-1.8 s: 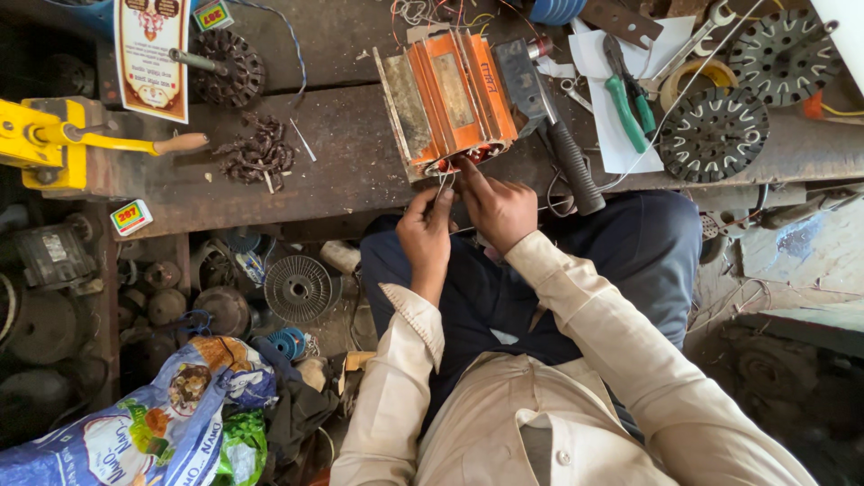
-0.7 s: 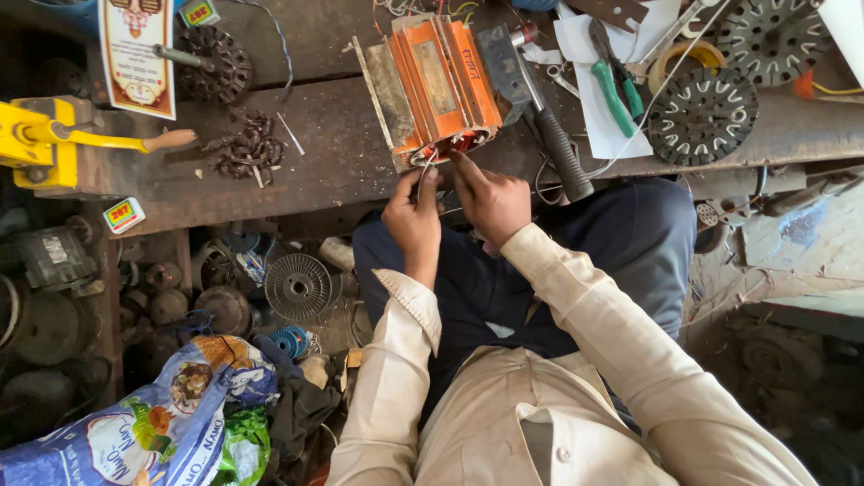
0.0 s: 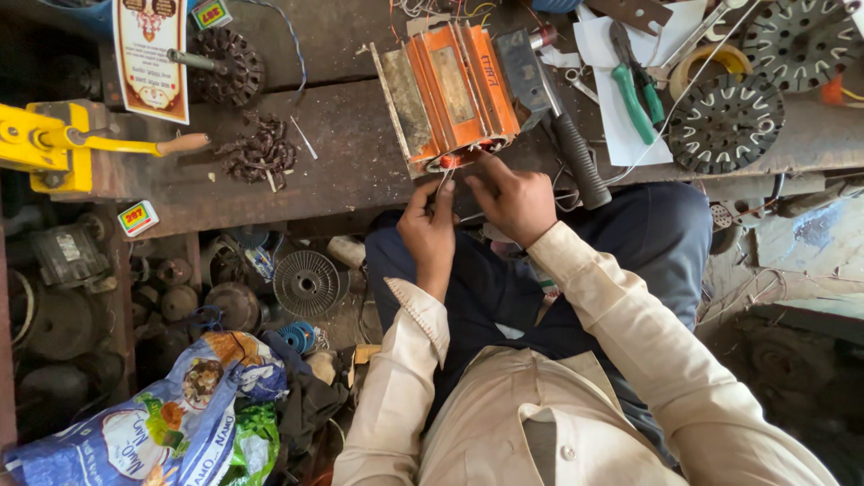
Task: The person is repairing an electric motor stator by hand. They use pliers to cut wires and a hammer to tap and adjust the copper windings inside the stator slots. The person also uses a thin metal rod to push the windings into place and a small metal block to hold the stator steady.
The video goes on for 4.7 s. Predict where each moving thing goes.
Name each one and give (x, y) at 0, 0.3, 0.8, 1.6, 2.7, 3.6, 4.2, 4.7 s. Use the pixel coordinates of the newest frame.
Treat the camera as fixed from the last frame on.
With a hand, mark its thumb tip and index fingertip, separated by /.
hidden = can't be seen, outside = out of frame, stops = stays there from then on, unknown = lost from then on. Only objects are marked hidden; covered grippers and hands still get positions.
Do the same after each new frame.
orange finned motor stator: (448, 96) (448, 96) (448, 96) (457, 84) (474, 35) (462, 66) (454, 115) (454, 115)
white binding string: (466, 217) (466, 219) (460, 212) (487, 212) (463, 150) (492, 162) (472, 239) (480, 232)
left hand: (448, 185)/(446, 182) (450, 187)/(443, 180) (444, 189)/(429, 178) (464, 169)/(466, 145) (466, 108)/(462, 119) (471, 161)/(462, 160) (453, 222)/(437, 201) (460, 204)/(459, 193)
right hand: (472, 181)/(478, 162) (464, 179)/(467, 159) (462, 185)/(478, 174) (499, 214)/(499, 190) (488, 116)/(501, 99) (496, 174)/(500, 172) (490, 220)/(496, 218) (493, 213)/(502, 207)

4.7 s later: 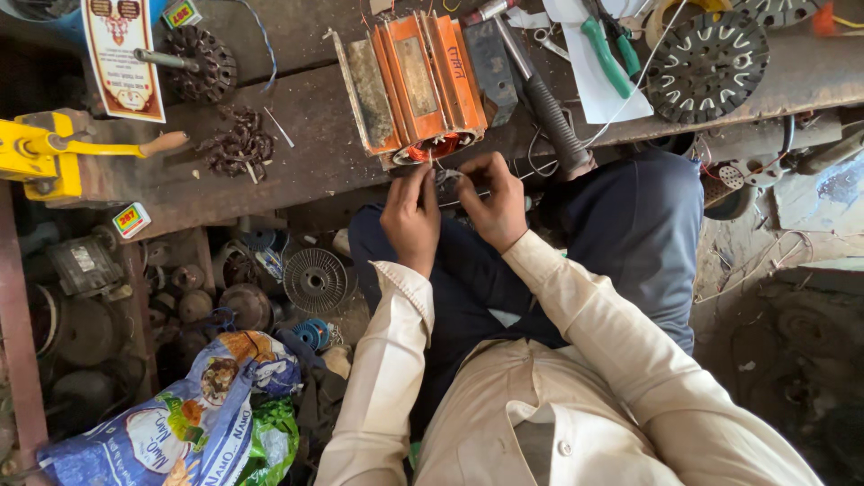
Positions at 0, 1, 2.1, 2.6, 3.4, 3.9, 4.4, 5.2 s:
white binding string: (451, 200) (434, 176) (447, 190) (442, 179) (442, 173) (445, 179) (444, 178) (446, 208)
left hand: (428, 174)/(425, 163) (427, 178)/(420, 173) (429, 186)/(415, 178) (435, 179)/(435, 171) (441, 173)/(450, 170) (441, 183)/(446, 180) (437, 182)/(435, 179) (428, 215)/(434, 216)
right hand: (463, 180)/(471, 173) (455, 184)/(434, 149) (463, 172)/(451, 162) (463, 178)/(440, 162) (456, 181)/(451, 166) (450, 175)/(448, 170) (452, 178)/(455, 159) (455, 168)/(454, 155)

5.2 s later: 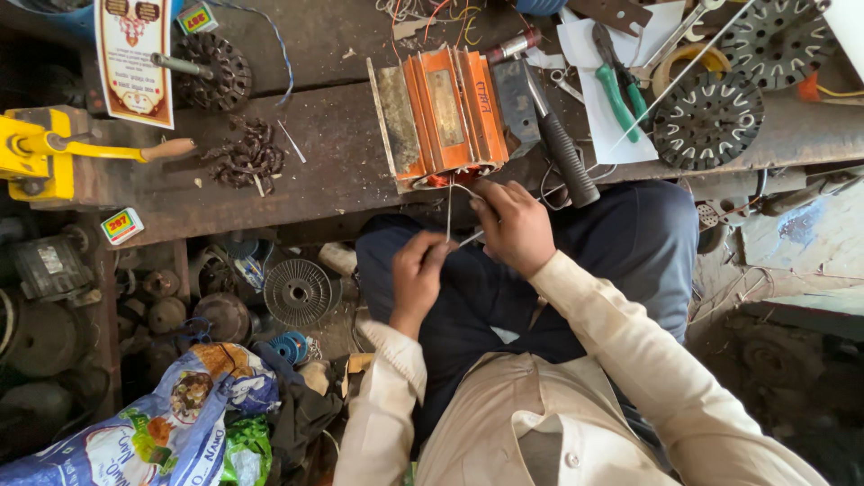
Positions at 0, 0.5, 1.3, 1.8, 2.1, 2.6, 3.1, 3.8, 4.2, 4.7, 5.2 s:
white binding string: (463, 240) (459, 209) (473, 207) (483, 212) (478, 205) (473, 216) (467, 243) (482, 203) (497, 205) (488, 189) (491, 193)
left hand: (443, 245)/(447, 245) (414, 224)/(434, 231) (449, 195)/(449, 165) (452, 194)/(462, 172) (455, 190)/(460, 177) (453, 207)/(454, 193) (475, 262)/(472, 258) (462, 197)/(460, 177) (471, 214)/(478, 199) (458, 192)/(456, 185) (461, 187)/(461, 184)
right hand: (478, 203)/(477, 189) (468, 197)/(466, 183) (485, 209)/(493, 197) (544, 172)/(527, 195) (519, 170)/(519, 196) (490, 196)/(490, 175) (474, 188)/(473, 180) (492, 213)/(502, 201) (538, 193)/(521, 204) (548, 159)/(536, 179) (536, 174)/(536, 196)

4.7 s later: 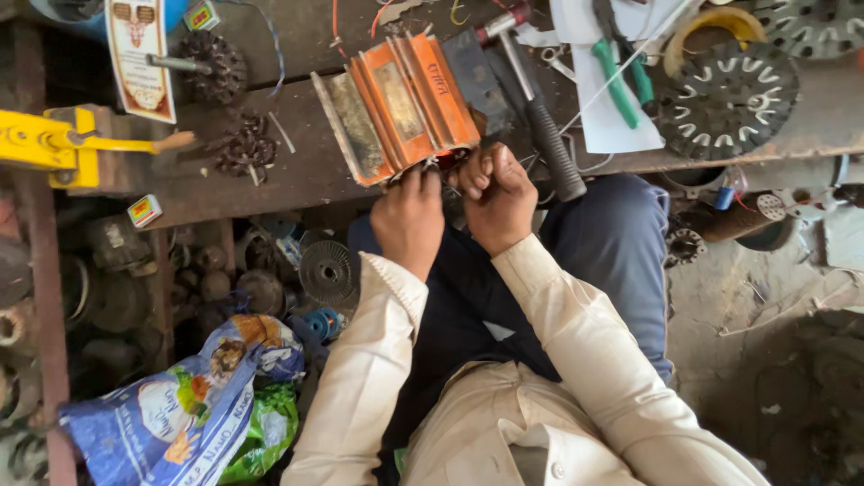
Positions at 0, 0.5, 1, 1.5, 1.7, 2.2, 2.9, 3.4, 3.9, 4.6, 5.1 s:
green-handled pliers: (617, 54) (617, 54) (617, 54) (617, 54) (617, 54) (617, 54) (617, 54) (617, 54) (617, 54) (617, 54) (605, 37)
white binding string: (454, 182) (458, 186) (453, 268) (423, 243) (430, 215) (428, 225) (432, 215) (434, 192) (437, 182) (466, 294) (430, 178)
left hand: (430, 184)/(428, 178) (435, 179)/(435, 176) (424, 293)/(440, 280) (447, 315)/(461, 308) (462, 318)/(490, 317) (420, 208)/(411, 201) (414, 215)/(415, 215) (412, 235)/(414, 234) (413, 239)/(422, 232) (457, 193)/(443, 186) (430, 190)/(428, 181)
right hand: (507, 153)/(496, 173) (496, 168)/(496, 190) (470, 194)/(474, 179) (441, 267)/(431, 249) (450, 256)/(439, 231) (449, 261)/(428, 245) (448, 211)/(446, 190) (479, 180)/(465, 186) (464, 223)/(449, 197) (484, 328)/(469, 297) (575, 64)/(600, 41)

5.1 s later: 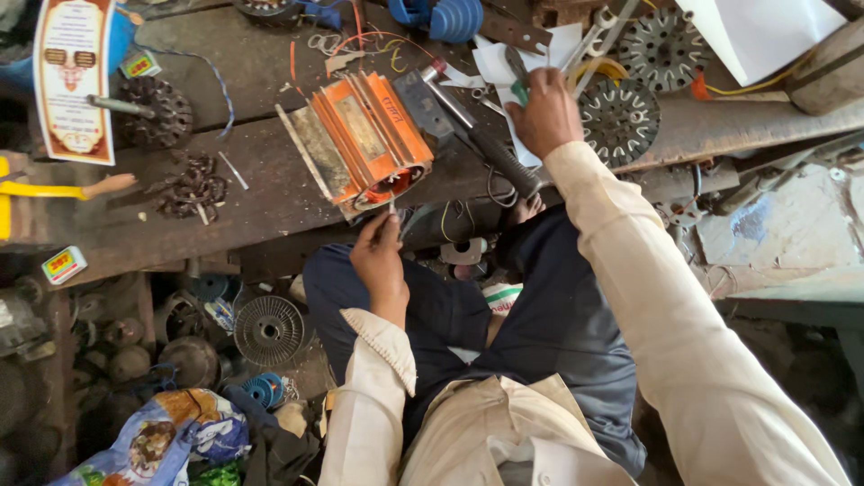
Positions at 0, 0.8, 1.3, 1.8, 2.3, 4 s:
green-handled pliers: (522, 84) (606, 157) (447, 233) (443, 229) (437, 236) hidden
white binding string: (393, 208) (392, 209) (389, 212) (391, 211) (396, 212) (617, 128)
left hand: (394, 219)/(391, 212) (397, 222)/(395, 217) (394, 223)/(395, 220) (401, 226)/(399, 224) (398, 227)/(396, 225) (328, 151)/(283, 117)
right hand: (508, 101)/(525, 82) (599, 155)/(577, 153) (459, 261)/(430, 245) (451, 253)/(438, 250) (415, 261)/(434, 260) outside

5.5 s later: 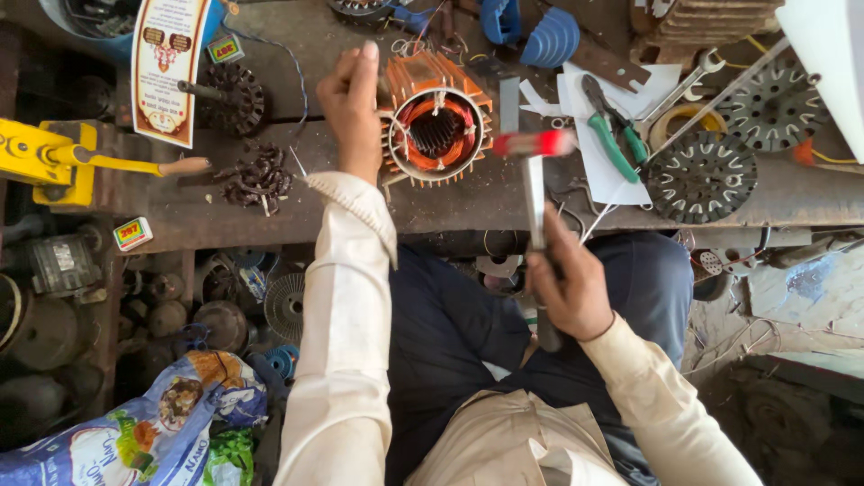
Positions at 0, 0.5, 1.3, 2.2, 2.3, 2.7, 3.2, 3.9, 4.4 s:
red-tipped hammer with black grip: (537, 236) (496, 219) (469, 213) (521, 192) (491, 212) (501, 193) (494, 153) (509, 151) (509, 202)
right hand: (537, 253)/(548, 197) (502, 232)/(507, 176) (457, 229)/(469, 174) (506, 221)/(494, 197) (503, 227)/(491, 190) (495, 219)/(483, 162) (517, 196)/(480, 138) (520, 211)/(486, 152) (504, 232)/(494, 170)

